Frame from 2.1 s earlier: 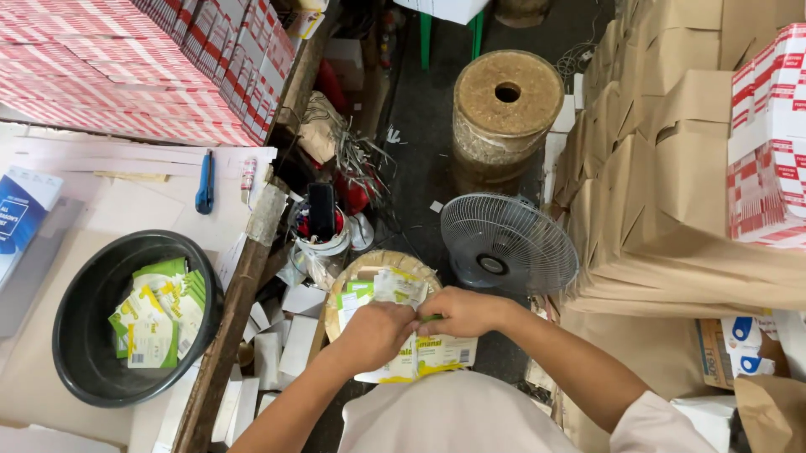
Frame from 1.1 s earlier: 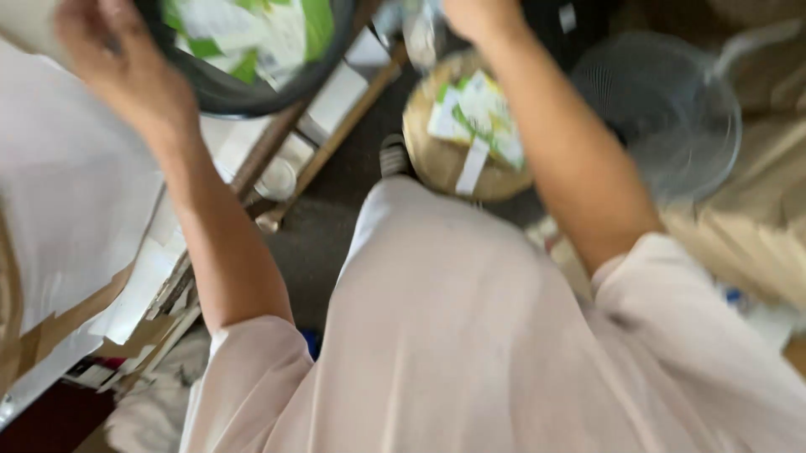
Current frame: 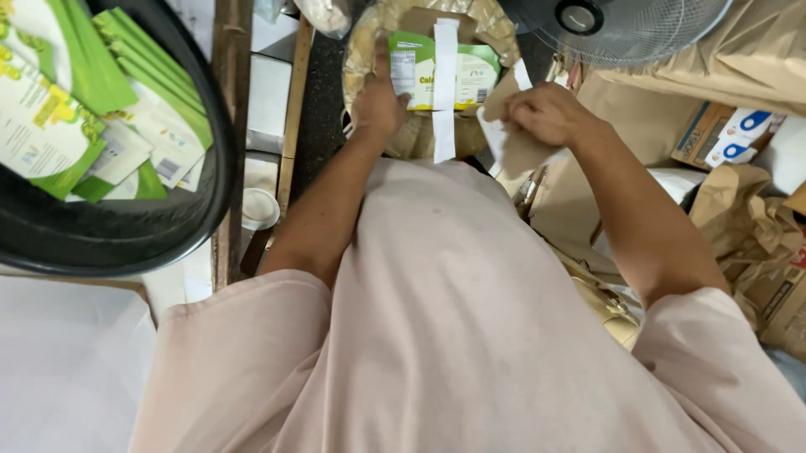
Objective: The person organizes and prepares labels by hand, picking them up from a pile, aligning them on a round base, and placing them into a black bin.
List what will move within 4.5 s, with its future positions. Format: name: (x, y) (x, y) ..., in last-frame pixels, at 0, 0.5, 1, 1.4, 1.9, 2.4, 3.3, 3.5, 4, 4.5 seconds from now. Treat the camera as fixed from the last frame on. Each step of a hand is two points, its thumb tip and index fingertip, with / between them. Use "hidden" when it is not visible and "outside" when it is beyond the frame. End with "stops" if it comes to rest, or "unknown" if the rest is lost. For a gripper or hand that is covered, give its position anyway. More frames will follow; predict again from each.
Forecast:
green and yellow calamansi labels: (441, 76) (446, 93) (435, 93) (427, 78) (385, 146) (12, 109) (12, 109) (12, 109) (12, 109) hidden
green and yellow calamansi labels: hidden hidden hidden hidden (427, 90) (427, 90) (406, 71) (407, 73) (339, 161) (8, 110)
torn brown cardboard piece: (516, 123) (545, 104) stops
left hand: (406, 99)/(373, 37) (404, 106)/(404, 52) (393, 104)/(403, 70) (418, 86)/(419, 73) (390, 82)/(396, 93) outside (396, 113)/(394, 99) (393, 81)/(400, 61) (298, 101)/(306, 88) outside
right hand: (513, 113)/(510, 118) (477, 98)/(481, 73) (459, 89)/(457, 63) (460, 84)/(461, 75) (476, 141)/(470, 134) unknown

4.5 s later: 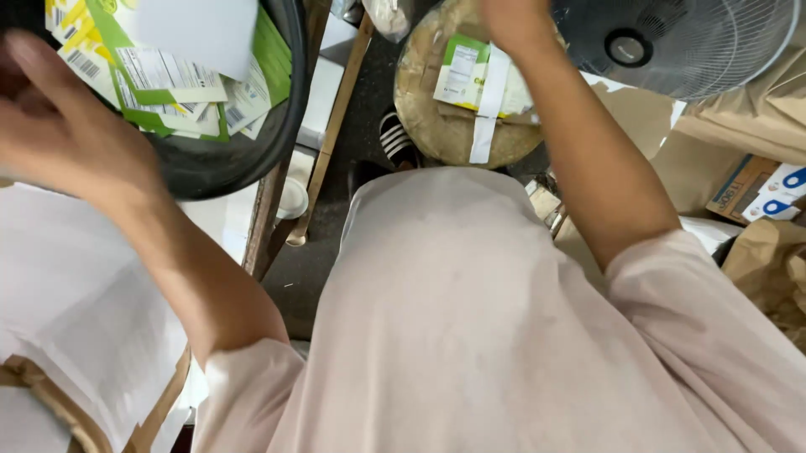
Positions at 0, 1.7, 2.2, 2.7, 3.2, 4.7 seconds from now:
green and yellow calamansi labels: hidden (513, 69) (512, 91) (516, 89) (545, 98) (265, 93)
left hand: (37, 48)/(69, 66) (170, 171)/(162, 166) (481, 154)/(479, 141) (484, 105)/(479, 75) (526, 89)/(531, 81) (424, 130)/(405, 106)

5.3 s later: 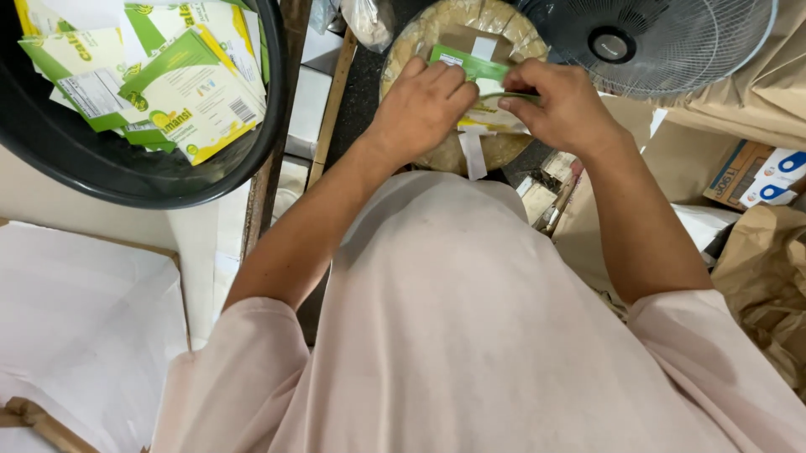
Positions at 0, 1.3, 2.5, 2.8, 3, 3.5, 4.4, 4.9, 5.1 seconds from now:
green and yellow calamansi labels: (485, 98) (204, 89) (204, 89) (204, 89) (204, 89) (204, 89) hidden hidden hidden
green and yellow calamansi labels: hidden (445, 98) (463, 111) (481, 151) (402, 242) (445, 232) (188, 83) stops
green and yellow calamansi labels: hidden hidden (480, 89) (480, 89) (480, 89) (480, 89) (480, 89) (495, 74) (494, 80)
left hand: (465, 106)/(469, 91) (25, 117)/(11, 88) (424, 102)/(423, 79) (454, 166)/(450, 160) (402, 197)/(410, 206) (407, 230)/(400, 218) (164, 151)/(122, 133) (456, 96)/(449, 76) (460, 84)/(464, 49)
right hand: (501, 103)/(513, 89) outside (483, 113)/(482, 111) (484, 133)/(478, 125) (412, 157)/(420, 157) (442, 222)/(460, 202) outside (518, 88)/(533, 53) (525, 83)/(526, 71)

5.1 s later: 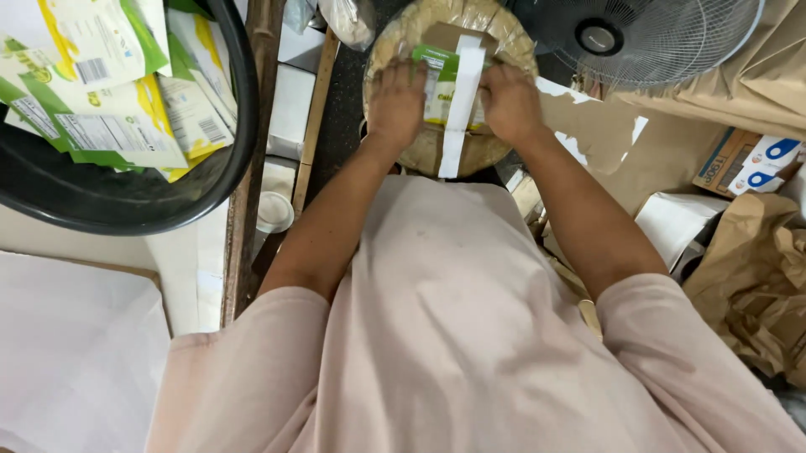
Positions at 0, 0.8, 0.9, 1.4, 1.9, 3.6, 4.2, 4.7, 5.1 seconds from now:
green and yellow calamansi labels: (451, 91) (459, 79) (462, 92) (362, 194) (161, 410) outside stops
green and yellow calamansi labels: hidden hidden hidden (415, 116) (415, 116) (415, 116) (424, 93) (346, 129) (353, 131)
left hand: (416, 94)/(419, 59) (444, 91)/(449, 80) (447, 104)/(447, 95) (364, 162)/(352, 157) (178, 321)/(189, 320) outside (393, 95)/(382, 82) (313, 135)/(312, 125) (298, 130)/(292, 121)
right hand: (482, 94)/(484, 82) (485, 90)/(487, 77) (490, 100)/(486, 85) (403, 152)/(394, 152) (230, 298)/(203, 297) unknown

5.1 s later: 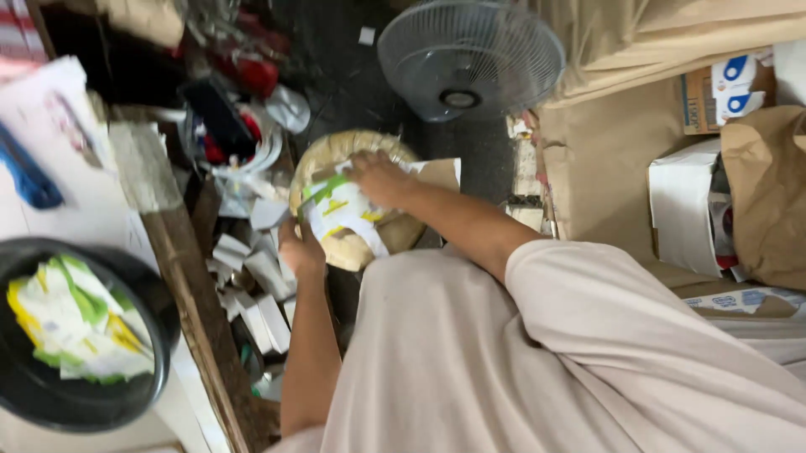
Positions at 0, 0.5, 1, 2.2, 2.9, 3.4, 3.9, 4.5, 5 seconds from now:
green and yellow calamansi labels: (343, 204) (388, 221) (425, 179) (477, 213) (442, 245) (279, 379) (38, 418) (121, 380) outside
left hand: (303, 221)/(297, 217) (365, 226)/(361, 223) (407, 214)/(407, 197) (437, 206)/(439, 180) (441, 239)/(424, 235) outside outside outside outside
right hand: (367, 195)/(342, 169) (420, 204)/(424, 201) (460, 178)/(457, 181) (495, 196)/(496, 190) (451, 220)/(448, 214) (226, 164)/(232, 170) outside (24, 422)/(47, 400) (68, 193)/(83, 183)

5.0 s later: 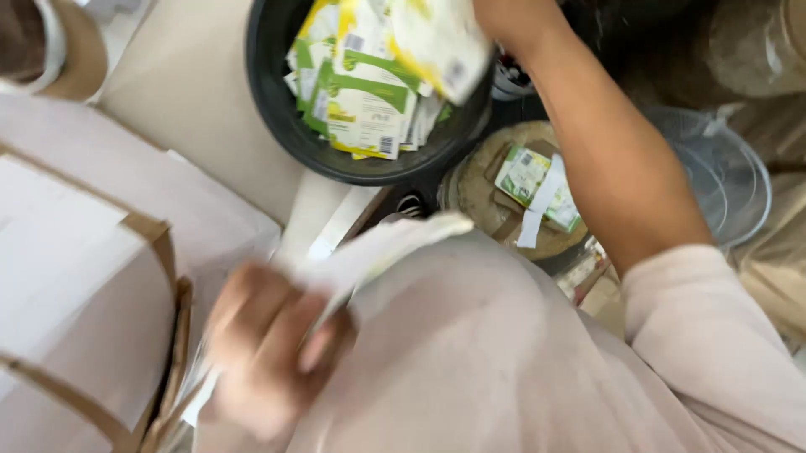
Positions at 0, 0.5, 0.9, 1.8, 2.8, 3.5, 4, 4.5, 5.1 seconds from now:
green and yellow calamansi labels: (378, 252) (361, 71) (361, 71) hidden hidden hidden hidden hidden hidden
green and yellow calamansi labels: hidden hidden hidden (553, 176) (547, 169) (576, 195) (615, 128) (615, 146) (668, 128)
torn brown cardboard piece: hidden (545, 184) (545, 184) (691, 206) outside outside outside outside hidden
left hand: (347, 237)/(324, 234) (417, 107)/(408, 75) (527, 203)/(531, 188) (531, 178)/(553, 143) (531, 176)/(543, 165) (574, 172)/(573, 163) (593, 144)/(580, 150) (589, 153)/(584, 149) (627, 130)/(620, 112)

